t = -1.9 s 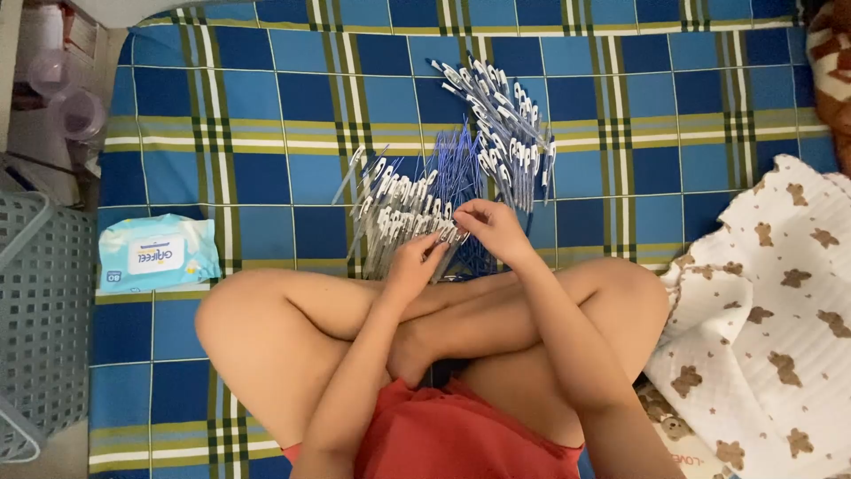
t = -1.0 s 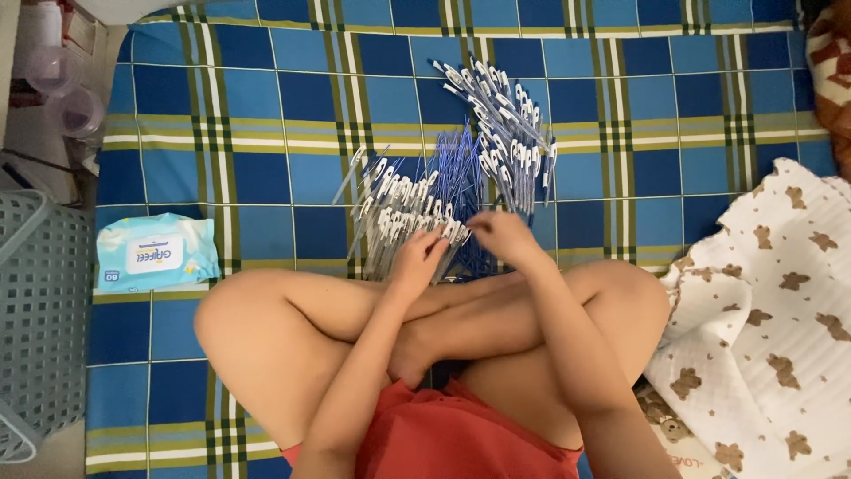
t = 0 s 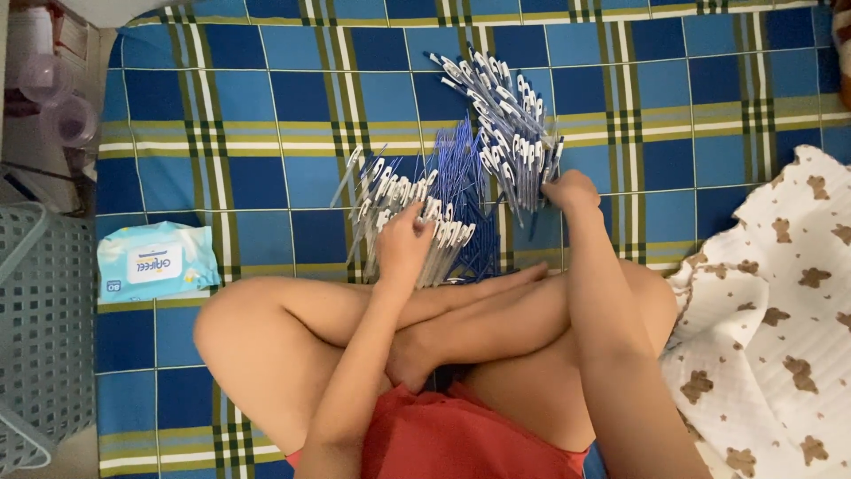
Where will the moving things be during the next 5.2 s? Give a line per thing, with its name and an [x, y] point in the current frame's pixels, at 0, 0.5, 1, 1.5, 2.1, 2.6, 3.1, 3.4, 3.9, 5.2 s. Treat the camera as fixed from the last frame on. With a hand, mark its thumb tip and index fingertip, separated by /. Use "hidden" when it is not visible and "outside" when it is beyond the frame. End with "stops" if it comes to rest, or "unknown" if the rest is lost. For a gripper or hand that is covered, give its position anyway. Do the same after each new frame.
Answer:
clear pen with white clip: [552, 162] [539, 189] [431, 241] [447, 248] [447, 246] [443, 206] [448, 193] [449, 197] [414, 232] hidden
clear pen with white clip: hidden hidden hidden hidden hidden hidden hidden hidden [480, 201] [446, 251]
blue pen refill with grip: hidden hidden hidden [459, 218] [472, 204] [467, 235] hidden hidden hidden hidden
left hand: [436, 227]/[426, 209] [413, 235]/[392, 219] [437, 237]/[439, 238] [446, 249]/[449, 247] [444, 251]/[452, 261] [452, 208]/[444, 200] [455, 195]/[448, 191] [453, 196]/[447, 192] [422, 240]/[407, 221] [443, 255]/[445, 252]
right hand: [540, 188]/[552, 196] [529, 213]/[534, 216] [436, 240]/[437, 233] [462, 210]/[452, 204] [482, 195]/[466, 191] [464, 238]/[465, 234] [531, 203]/[542, 209] [530, 201]/[535, 212] [482, 238]/[488, 237] [491, 197]/[476, 191]

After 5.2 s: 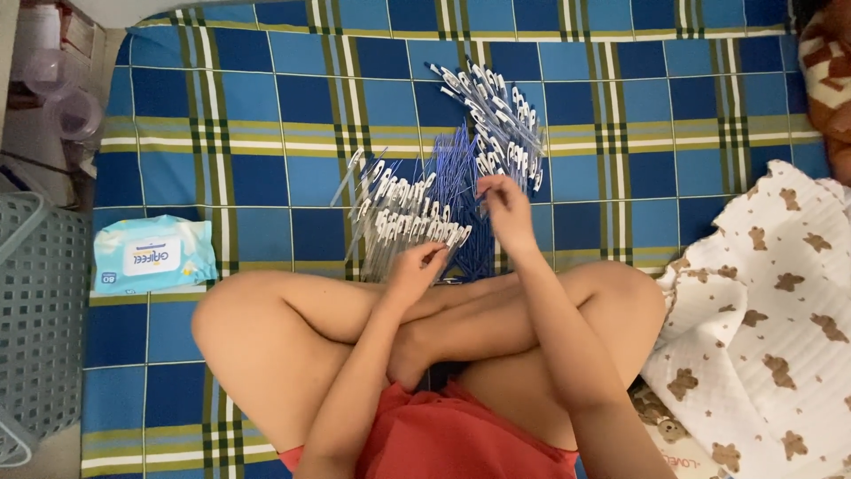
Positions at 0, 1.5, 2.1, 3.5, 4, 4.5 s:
clear pen with white clip: [447, 245] [419, 231] hidden hidden hidden hidden
small bunch of clear pens with white clips: hidden [511, 185] [423, 230] [452, 244] stops
small bunch of blue pen refills: hidden hidden hidden [484, 204] [489, 195] [496, 191]
left hand: [444, 248]/[446, 246] [425, 240]/[419, 227] [433, 234]/[436, 235] [452, 258]/[463, 257] stops
right hand: [491, 192]/[477, 186] [502, 210]/[510, 214] [429, 256]/[432, 254] [488, 178]/[482, 179] [501, 174]/[496, 174] [512, 169]/[503, 168]

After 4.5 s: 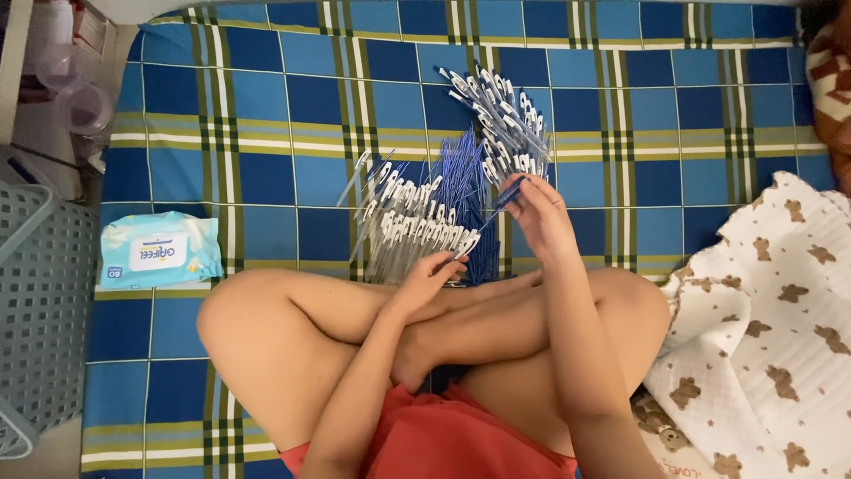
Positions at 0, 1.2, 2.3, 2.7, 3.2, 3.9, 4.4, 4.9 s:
small bunch of clear pens with white clips: [460, 250] [460, 205] [415, 236] hidden hidden hidden hidden hidden
small bunch of clear pens with white clips: hidden hidden [497, 184] [497, 184] [500, 187] [434, 236] [439, 249] [449, 253]
small bunch of blue pen refills: [504, 200] [485, 228] hidden hidden hidden hidden hidden hidden
left hand: [458, 263]/[465, 258] [473, 201]/[475, 206] [428, 242]/[422, 238] [416, 260]/[409, 248] [417, 247]/[413, 235] [435, 241]/[435, 242] [447, 255]/[447, 258] [452, 266]/[451, 263]
right hand: [520, 178]/[512, 177] [480, 232]/[485, 234] [504, 199]/[514, 196] [498, 210]/[511, 210] [502, 212]/[511, 214] [430, 261]/[430, 265] [453, 225]/[456, 222] [460, 226]/[462, 226]

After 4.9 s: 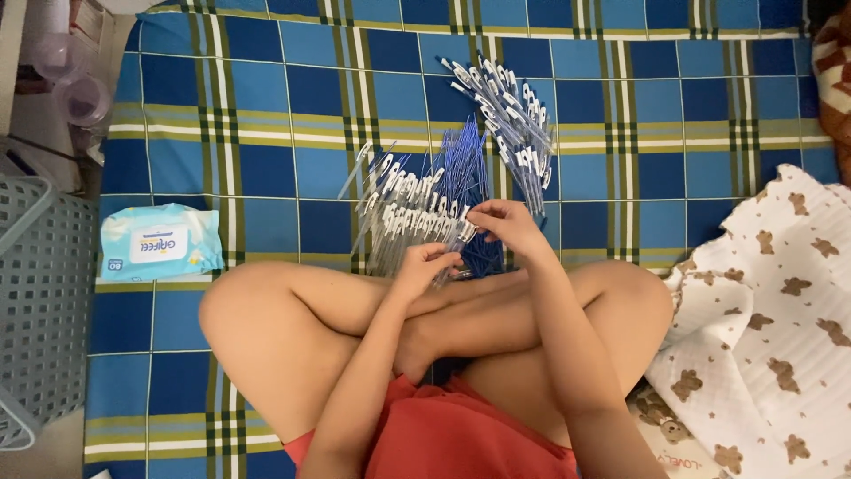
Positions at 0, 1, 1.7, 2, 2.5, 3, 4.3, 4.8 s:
small bunch of clear pens with white clips: [457, 242] [460, 236] [460, 239] [460, 237] [460, 237] [462, 241] [457, 203] [463, 209]
small bunch of blue pen refills: hidden [480, 208] [493, 193] [491, 195] [476, 207] [506, 192] [482, 225] [488, 213]
left hand: [461, 255]/[459, 252] [459, 251]/[460, 251] [459, 249]/[463, 251] [457, 249]/[460, 249] [458, 252]/[460, 251] [459, 256]/[460, 252] [467, 201]/[471, 213] [467, 200]/[474, 203]
right hand: [469, 215]/[471, 215] [479, 203]/[478, 203] [502, 181]/[495, 184] [495, 192]/[488, 193] [474, 199]/[473, 200] [527, 172]/[515, 173] [479, 221]/[484, 224] [480, 209]/[489, 208]

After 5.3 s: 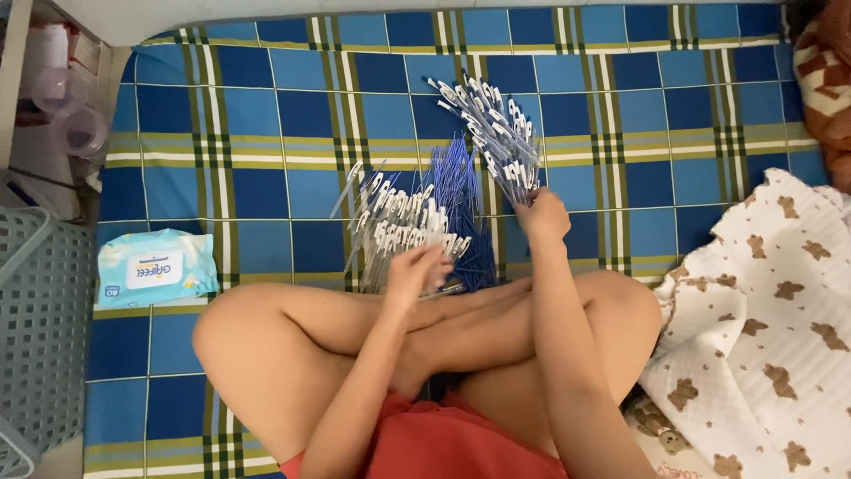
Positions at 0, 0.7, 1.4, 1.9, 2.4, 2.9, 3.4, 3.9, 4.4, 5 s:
small bunch of clear pens with white clips: [520, 186] [518, 193] [420, 252] [432, 262] [439, 259] stops
small bunch of blue pen refills: hidden hidden hidden hidden [464, 216] [483, 209] [497, 195] [459, 229] [481, 201] [459, 230]
left hand: [444, 248]/[441, 246] [417, 261]/[400, 247] [429, 252]/[432, 254] [441, 260]/[442, 259] [441, 260]/[449, 263] [444, 264]/[452, 265] [443, 264]/[451, 263] [447, 263]/[449, 271] stops
right hand: [515, 205]/[530, 200] [511, 207]/[524, 221] [420, 270]/[430, 268] [432, 236]/[436, 235] [476, 199]/[463, 203] [500, 186]/[497, 189] [520, 179]/[513, 176] [446, 218]/[447, 225] [496, 184]/[481, 190] [441, 222]/[444, 223]

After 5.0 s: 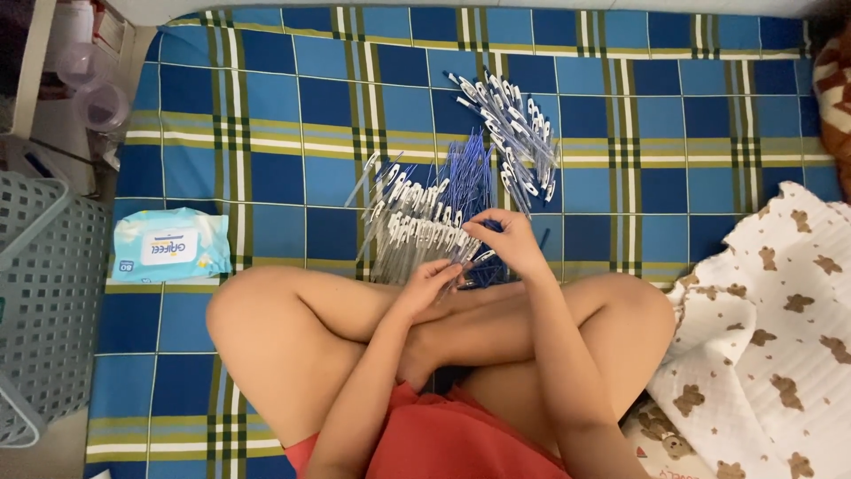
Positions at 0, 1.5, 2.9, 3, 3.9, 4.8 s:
small bunch of clear pens with white clips: hidden [514, 192] [509, 188] [501, 187] [441, 240] [466, 253]
small bunch of blue pen refills: [479, 230] [496, 240] hidden hidden hidden hidden
left hand: [464, 264]/[464, 272] [463, 233]/[474, 238] [421, 245]/[412, 233] [422, 244]/[407, 227] [446, 245]/[445, 243] [468, 267]/[470, 262]
right hand: [461, 221]/[463, 222] [494, 232]/[500, 236] [510, 209]/[516, 212] [500, 210]/[503, 213] [438, 269]/[445, 282] [505, 194]/[497, 192]

